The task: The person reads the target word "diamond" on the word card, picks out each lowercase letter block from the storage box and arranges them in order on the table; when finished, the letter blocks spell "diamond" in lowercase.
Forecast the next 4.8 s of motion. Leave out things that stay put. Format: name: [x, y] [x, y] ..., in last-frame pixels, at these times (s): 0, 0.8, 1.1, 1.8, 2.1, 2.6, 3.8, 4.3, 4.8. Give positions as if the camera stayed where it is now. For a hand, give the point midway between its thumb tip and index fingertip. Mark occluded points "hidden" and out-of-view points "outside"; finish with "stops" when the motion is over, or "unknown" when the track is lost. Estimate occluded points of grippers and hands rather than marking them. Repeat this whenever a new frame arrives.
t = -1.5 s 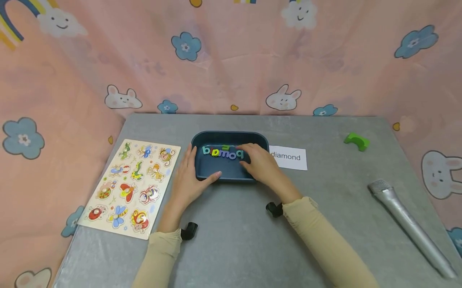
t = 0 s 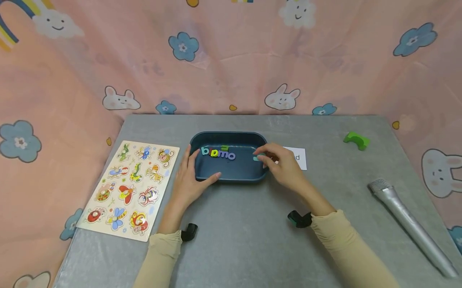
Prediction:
teal letter d block: [256, 158] [276, 174] [272, 176] stops
red letter i block: hidden hidden hidden hidden hidden hidden hidden [223, 153] [258, 163]
right hand: [262, 156] [283, 171] [279, 174] [276, 177] [278, 165] [242, 156] [218, 158] [229, 158] [263, 164]

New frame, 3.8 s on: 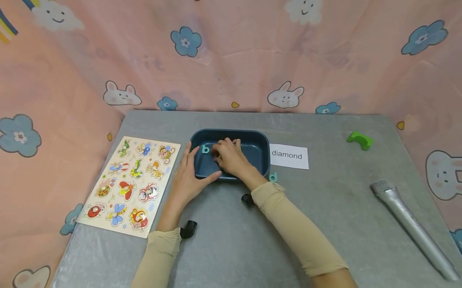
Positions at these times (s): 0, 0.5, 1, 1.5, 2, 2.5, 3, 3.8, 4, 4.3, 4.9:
red letter i block: hidden [225, 151] [260, 162] [283, 174] [281, 178] stops
right hand: [219, 156] [231, 156] [265, 163] [289, 173] [286, 176] [285, 174] [284, 174] [284, 171] [278, 158] [252, 158] [225, 157]

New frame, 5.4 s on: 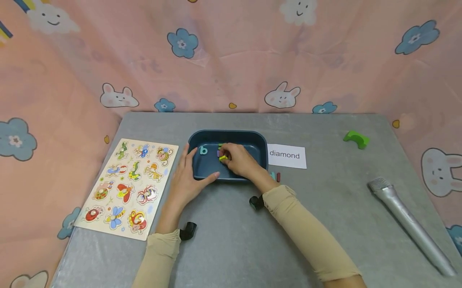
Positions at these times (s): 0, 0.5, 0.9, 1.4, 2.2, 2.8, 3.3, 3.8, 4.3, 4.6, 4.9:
yellow letter a block: [223, 158] [239, 157] [274, 153] [289, 172] [287, 178] stops
purple letter m block: [220, 153] [220, 153] [220, 153] [220, 153] [220, 153] [220, 153] [220, 153] [223, 157] [226, 156] [241, 155] [272, 154]
right hand: [227, 157] [241, 158] [280, 155] [295, 173] [291, 178] [258, 160] [229, 159] [229, 158] [234, 155] [248, 156] [278, 154]

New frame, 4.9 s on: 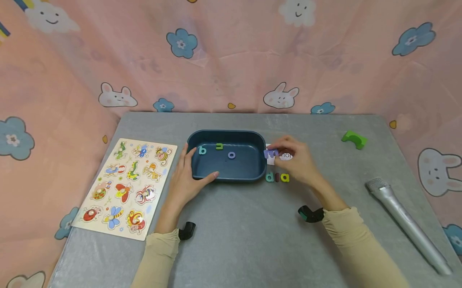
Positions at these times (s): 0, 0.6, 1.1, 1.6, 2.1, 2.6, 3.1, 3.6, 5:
purple letter m block: [271, 154] [298, 172] [298, 179] stops
purple letter o block: [232, 155] [232, 155] [232, 155] [232, 155] [232, 155] [232, 155] [231, 155] [234, 159] [304, 162]
right hand: [277, 154] [304, 172] [304, 178] [304, 173] [268, 156] [240, 159] [236, 157] [238, 160] [304, 163]

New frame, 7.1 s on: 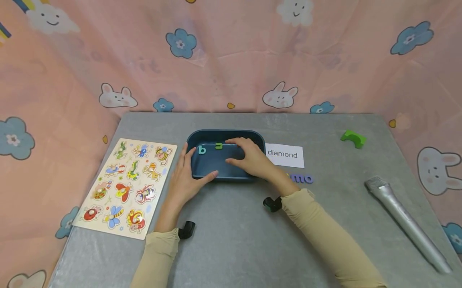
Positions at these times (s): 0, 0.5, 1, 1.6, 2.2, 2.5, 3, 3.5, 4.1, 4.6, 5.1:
green letter n block: [219, 146] [218, 146] [223, 160] [225, 157] [267, 147] [295, 151] [320, 166] [317, 180] stops
right hand: [233, 152] [223, 153] [229, 161] [228, 159] [266, 148] [297, 148] [323, 163] [321, 176] [314, 166] [264, 149] [220, 156]

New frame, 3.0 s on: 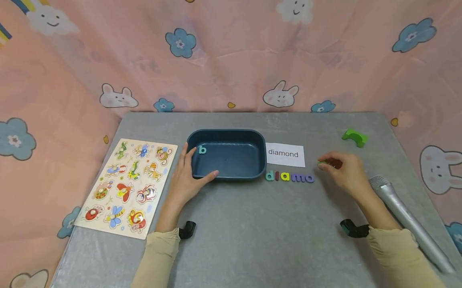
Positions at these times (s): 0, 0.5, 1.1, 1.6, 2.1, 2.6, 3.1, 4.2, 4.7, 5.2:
green letter n block: [321, 166] [318, 179] stops
teal letter d block: [203, 150] [203, 150] [203, 150] [203, 150] [203, 150] [203, 150] [220, 157] [310, 157] [329, 174] [330, 179]
right hand: [324, 163] [322, 175] [315, 166] [265, 149] [221, 156] [212, 159] [227, 161] [310, 159] [330, 176] [332, 181]

